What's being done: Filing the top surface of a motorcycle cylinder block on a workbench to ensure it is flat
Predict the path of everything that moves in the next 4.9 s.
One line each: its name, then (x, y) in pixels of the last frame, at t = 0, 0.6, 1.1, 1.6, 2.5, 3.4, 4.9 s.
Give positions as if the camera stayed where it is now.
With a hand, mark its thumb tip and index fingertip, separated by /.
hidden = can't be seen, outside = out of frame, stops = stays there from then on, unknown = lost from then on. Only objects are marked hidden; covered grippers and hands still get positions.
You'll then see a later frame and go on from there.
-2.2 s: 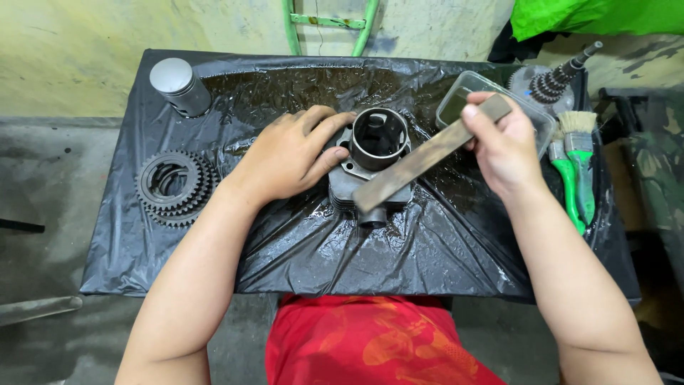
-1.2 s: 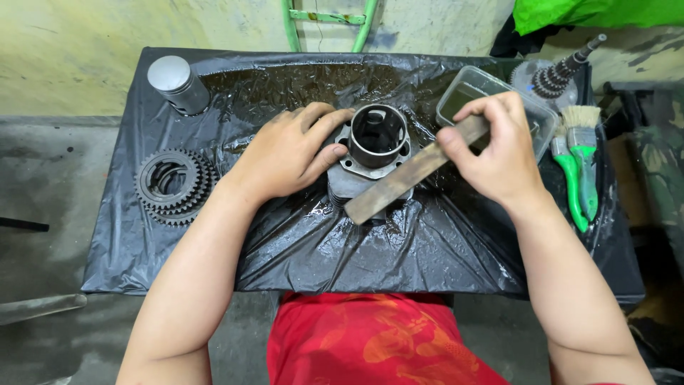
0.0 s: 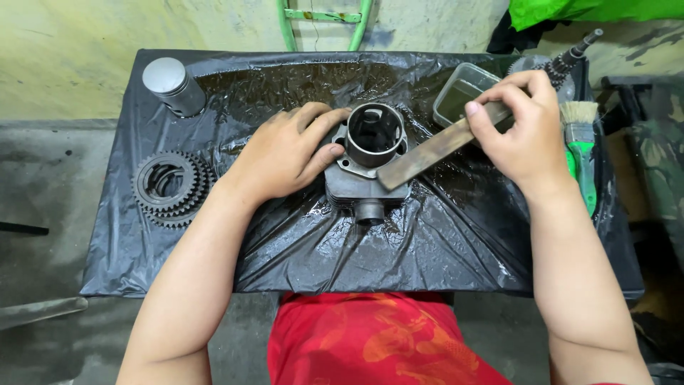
flat metal file: (444, 144) (424, 161) (418, 164) (414, 167) (431, 152) (442, 144) (438, 145)
right hand: (468, 108)/(477, 105) (444, 125)/(455, 118) (440, 131)/(449, 122) (435, 133)/(447, 126) (456, 118)/(467, 112) (472, 105)/(483, 100) (465, 106)/(474, 105)

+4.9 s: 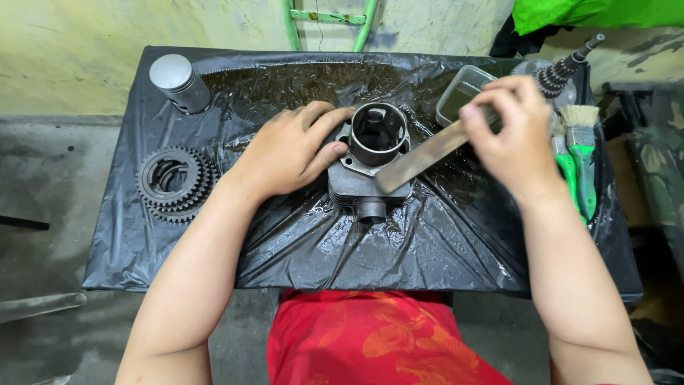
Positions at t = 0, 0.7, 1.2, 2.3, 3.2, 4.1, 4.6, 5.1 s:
flat metal file: (440, 147) (421, 163) (416, 170) (441, 146) (427, 155) (405, 177) (413, 168) (415, 164)
right hand: (468, 108)/(476, 107) (442, 127)/(451, 122) (439, 131)/(450, 126) (468, 112)/(478, 107) (453, 119)/(462, 116) (429, 137)/(435, 131) (438, 128)/(444, 126) (443, 124)/(451, 122)

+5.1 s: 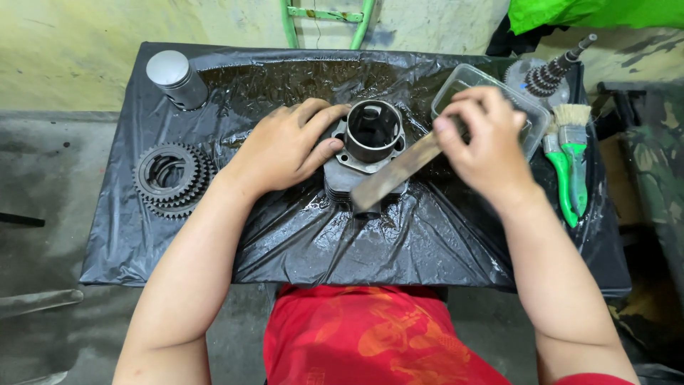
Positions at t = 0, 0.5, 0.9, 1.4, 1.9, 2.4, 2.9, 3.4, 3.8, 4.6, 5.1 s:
flat metal file: (411, 160) (410, 162) (400, 170) (395, 175) (398, 171) (399, 170) (397, 173) (402, 171) (402, 170) (436, 140) (428, 145)
right hand: (439, 121)/(447, 120) (437, 122)/(446, 121) (426, 130)/(435, 127) (421, 136)/(430, 131) (424, 132)/(432, 129) (427, 130)/(434, 127) (423, 133)/(431, 128) (428, 130)/(435, 126) (428, 130)/(433, 126) (469, 104)/(473, 100) (458, 109)/(462, 110)

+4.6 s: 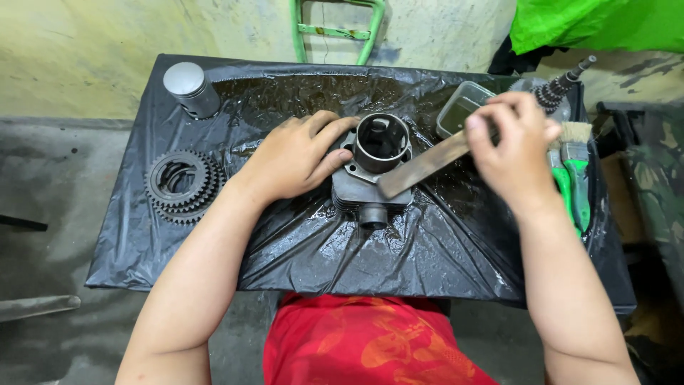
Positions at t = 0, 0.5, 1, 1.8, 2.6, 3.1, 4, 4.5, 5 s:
flat metal file: (441, 154) (433, 158) (430, 160) (433, 158) (409, 181) (419, 171) (420, 169) (419, 172) (423, 167)
right hand: (474, 119)/(477, 116) (463, 124)/(466, 125) (458, 127)/(462, 126) (463, 127)/(469, 123) (432, 144)/(438, 138) (443, 136)/(449, 130) (445, 136)/(451, 129) (441, 137)/(449, 130) (446, 136)/(462, 132)

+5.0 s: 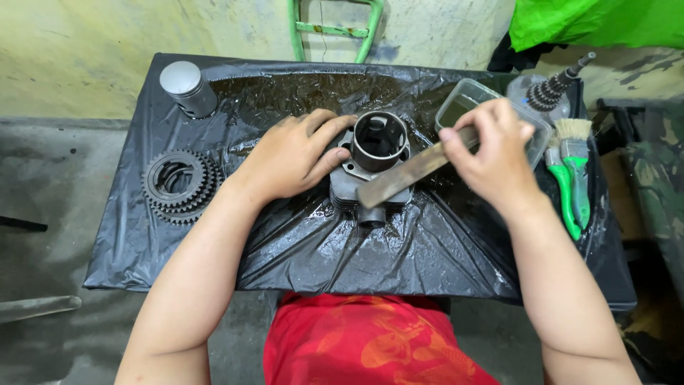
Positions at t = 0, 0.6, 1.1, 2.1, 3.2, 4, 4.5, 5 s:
flat metal file: (421, 165) (440, 155) (438, 160) (454, 152) (443, 151) (435, 157) (447, 155) (448, 155)
left hand: (349, 152)/(352, 120) (348, 153)/(353, 120) (347, 153)/(352, 120) (347, 152)/(352, 118) (349, 153)/(354, 119) (349, 153)/(354, 120) (347, 154)/(354, 120) (356, 212)/(360, 119)
right hand: (444, 133)/(461, 130) (464, 124)/(489, 126) (460, 131)/(488, 135) (477, 130)/(489, 127) (475, 124)/(532, 83) (480, 119)/(486, 124) (471, 127)/(492, 128) (476, 122)/(488, 123)

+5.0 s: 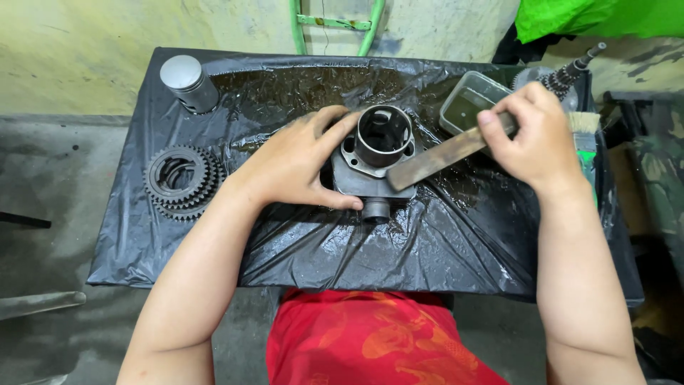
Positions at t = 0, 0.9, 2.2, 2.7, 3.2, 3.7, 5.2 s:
flat metal file: (453, 150) (414, 166) (439, 152) (422, 163) (422, 163) (411, 174) (435, 161)
motorcycle cylinder block: (378, 164) (366, 154) stops
left hand: (360, 209)/(364, 113) (333, 199)/(343, 115) (333, 203)/(347, 117) (332, 195)/(349, 114) (332, 209)/(351, 107) (324, 198)/(357, 109) (300, 163)/(348, 115)
right hand: (482, 116)/(495, 117) (439, 133)/(458, 131) (473, 114)/(491, 121) (454, 125)/(467, 132) (456, 124)/(470, 127) (441, 135)/(458, 135) (457, 143)/(484, 121)

